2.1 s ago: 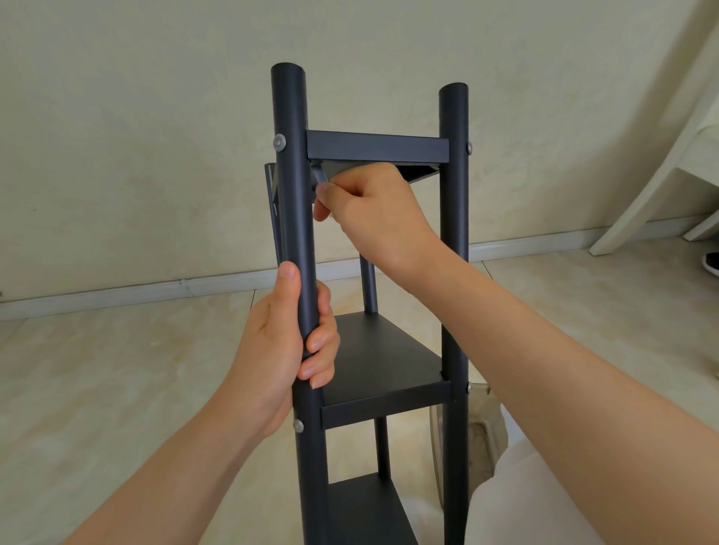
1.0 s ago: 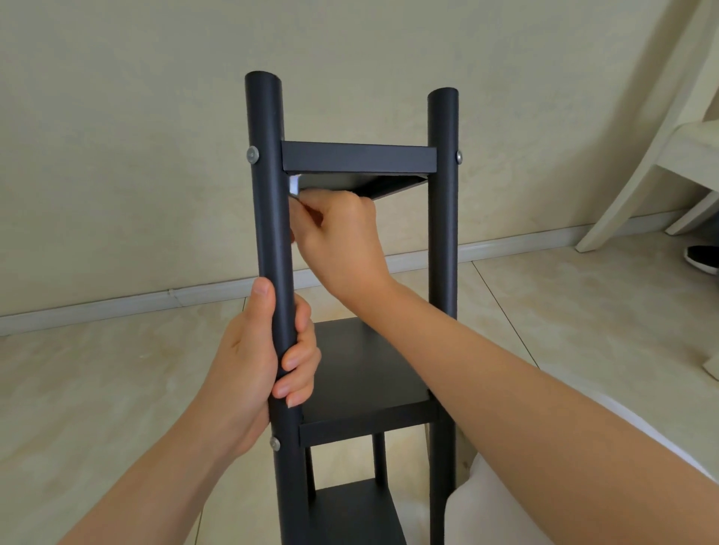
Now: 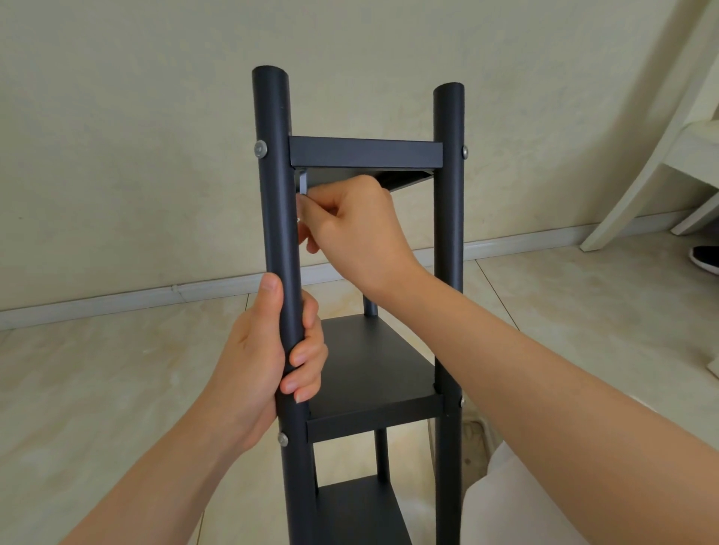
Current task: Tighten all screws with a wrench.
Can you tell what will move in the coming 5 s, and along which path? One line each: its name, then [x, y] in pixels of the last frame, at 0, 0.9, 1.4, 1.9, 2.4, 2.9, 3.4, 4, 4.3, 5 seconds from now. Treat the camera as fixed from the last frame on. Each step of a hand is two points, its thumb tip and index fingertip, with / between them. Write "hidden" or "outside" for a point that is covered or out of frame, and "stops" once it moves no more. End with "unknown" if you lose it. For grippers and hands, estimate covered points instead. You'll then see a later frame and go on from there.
black three-tier metal shelf rack: [366, 371] [359, 370] [362, 369] [362, 372] [356, 376] [351, 365] [340, 353] [341, 353] [342, 340] [327, 335]
small silver wrench: [302, 188] [300, 192] [299, 185] [293, 185] [292, 181] [324, 191] [371, 173] [397, 178] [390, 166] [356, 171]
left hand: [272, 265]/[311, 330] [264, 267]/[304, 327] [261, 261]/[304, 329] [265, 267]/[305, 330] [266, 268]/[303, 331] [262, 261]/[301, 322] [246, 248]/[286, 308] [245, 245]/[286, 301] [233, 246]/[291, 292] [199, 238]/[259, 273]
right hand: [298, 198]/[303, 243] [300, 203]/[316, 240] [303, 194]/[313, 230] [293, 195]/[311, 240] [295, 198]/[309, 229] [320, 208]/[316, 244] [377, 193]/[364, 223] [390, 195]/[373, 215] [383, 183]/[366, 203] [355, 194]/[337, 217]

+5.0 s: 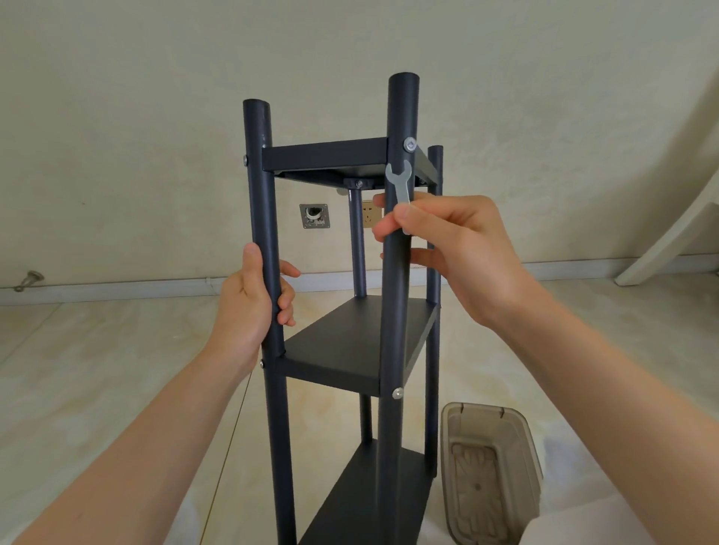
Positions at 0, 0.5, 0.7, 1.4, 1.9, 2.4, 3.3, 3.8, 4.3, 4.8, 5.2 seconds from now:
black three-tier metal shelf rack: [357, 339] [382, 336] [384, 336] [371, 345] [375, 345] [379, 359] [366, 361] [360, 363] [343, 361] [337, 362] [336, 364]
small silver wrench: [401, 191] [371, 192] [366, 192] [354, 197] [367, 200] [343, 212] [328, 203] [324, 201] [305, 196] [300, 203] [299, 205]
left hand: [250, 238]/[298, 275] [333, 280]/[336, 246] [355, 275]/[365, 272] [368, 288]/[353, 321] [349, 283]/[332, 307] [347, 292]/[318, 330] [307, 271]/[323, 333] [306, 277]/[321, 337] [281, 266]/[301, 330] [268, 268]/[290, 331] [268, 272]/[288, 334]
right hand: [398, 211]/[379, 231] [374, 216]/[350, 230] [368, 215]/[346, 232] [352, 224]/[331, 241] [364, 219]/[350, 244] [340, 229]/[327, 254] [324, 215]/[323, 254] [321, 219]/[319, 252] [304, 209]/[312, 240] [301, 215]/[298, 246] [299, 217]/[305, 250]

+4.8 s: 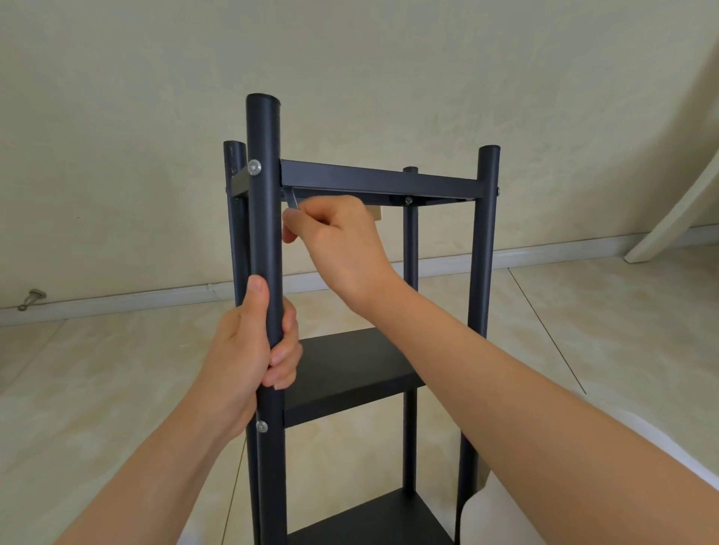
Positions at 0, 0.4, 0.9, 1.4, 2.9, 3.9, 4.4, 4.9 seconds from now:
black three-tier metal shelf rack: [343, 367] [341, 370] [342, 373] [348, 372] [340, 374] [352, 357] [366, 371] [360, 361]
small silver wrench: [292, 200] [291, 203] [296, 198] [302, 206] hidden [436, 235] [457, 253] [461, 243]
left hand: [260, 273]/[290, 337] [260, 277]/[288, 340] [265, 279]/[294, 344] [269, 278]/[299, 344] [270, 278]/[296, 345] [265, 257]/[288, 320] [276, 272]/[294, 328] [270, 269]/[282, 321]
right hand: [294, 213]/[293, 246] [292, 215]/[300, 250] [303, 214]/[315, 253] [303, 217]/[318, 255] [301, 207]/[302, 238] [447, 244]/[436, 268] [451, 272]/[450, 276] [458, 260]/[448, 270]

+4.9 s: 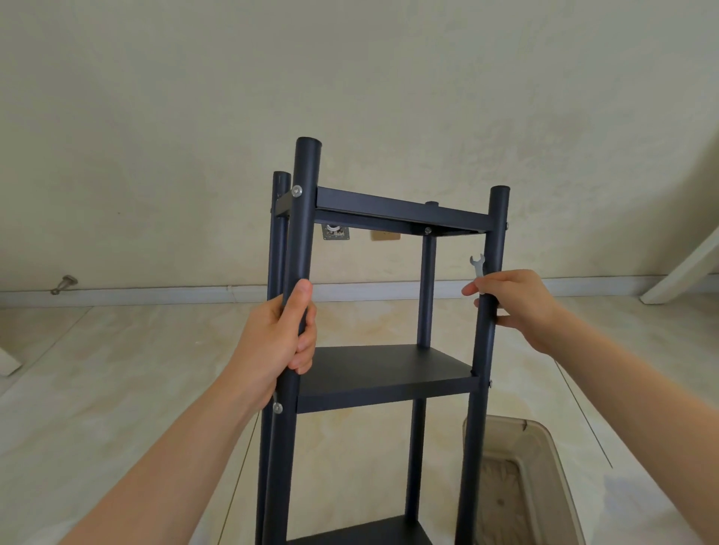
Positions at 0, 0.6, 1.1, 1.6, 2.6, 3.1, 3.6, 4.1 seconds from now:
black three-tier metal shelf rack: [376, 371] [354, 362] [356, 366] [354, 372] [382, 381] [403, 393] [397, 385] [393, 393]
small silver wrench: [479, 270] [454, 263] [436, 261] [401, 266] [356, 243] [353, 242] [363, 232] [381, 236]
left hand: [308, 278]/[310, 326] [251, 277]/[267, 310] [233, 283]/[256, 315] [251, 300]/[233, 287] [396, 318]/[377, 346] [403, 320]/[373, 376] [369, 289]/[373, 315] [358, 293]/[362, 330]
right hand: [475, 285]/[464, 294] [448, 279]/[434, 287] [436, 279]/[428, 299] [400, 289]/[386, 309] [359, 269]/[340, 280] [358, 268]/[338, 285] [370, 254]/[353, 280] [380, 252]/[362, 269]

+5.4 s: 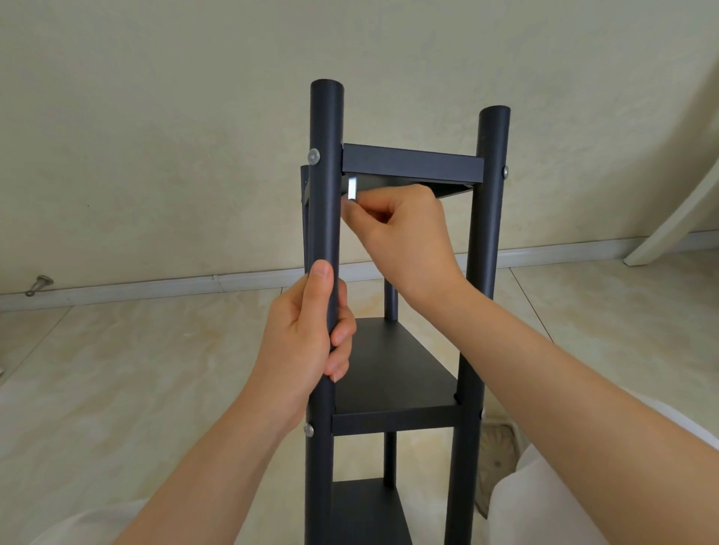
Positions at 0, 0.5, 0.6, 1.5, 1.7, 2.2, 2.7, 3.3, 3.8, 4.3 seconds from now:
small silver wrench: [352, 191] [350, 188] [349, 188] [362, 189] [360, 189] [356, 186] [349, 203] [370, 189] [362, 189] [353, 184]
right hand: [345, 199]/[375, 243] [345, 199]/[363, 237] [346, 200]/[361, 242] [355, 200]/[363, 230] [357, 199]/[349, 233] [349, 194]/[351, 236] [347, 225]/[361, 253] [366, 202]/[370, 235] [358, 197]/[351, 242] [353, 195]/[365, 225]

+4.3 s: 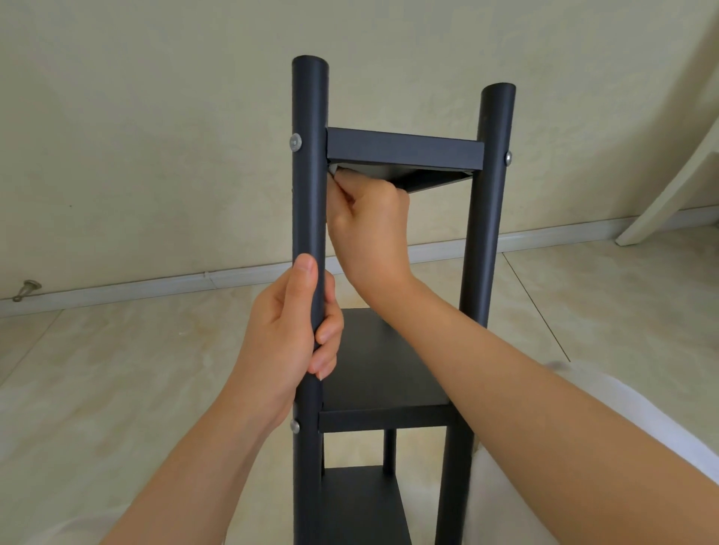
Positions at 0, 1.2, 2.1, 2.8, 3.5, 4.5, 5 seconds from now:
black three-tier metal shelf rack: [376, 365] [394, 351] [370, 335] [372, 352] [339, 321] [345, 317] [359, 324]
small silver wrench: [333, 170] [348, 178] [329, 175] [334, 215] [314, 225] [365, 325] [349, 345]
left hand: [308, 249]/[339, 306] [361, 269]/[351, 283] [365, 368]/[375, 405] [378, 366]/[374, 393] [299, 314]/[333, 355] [321, 312]/[341, 348] [327, 319]/[336, 338]
right hand: [334, 181]/[346, 212] [347, 201]/[341, 234] [328, 196]/[312, 222] [330, 235]/[318, 253] [314, 243]/[300, 265] [365, 335]/[359, 359] [354, 356]/[341, 377]

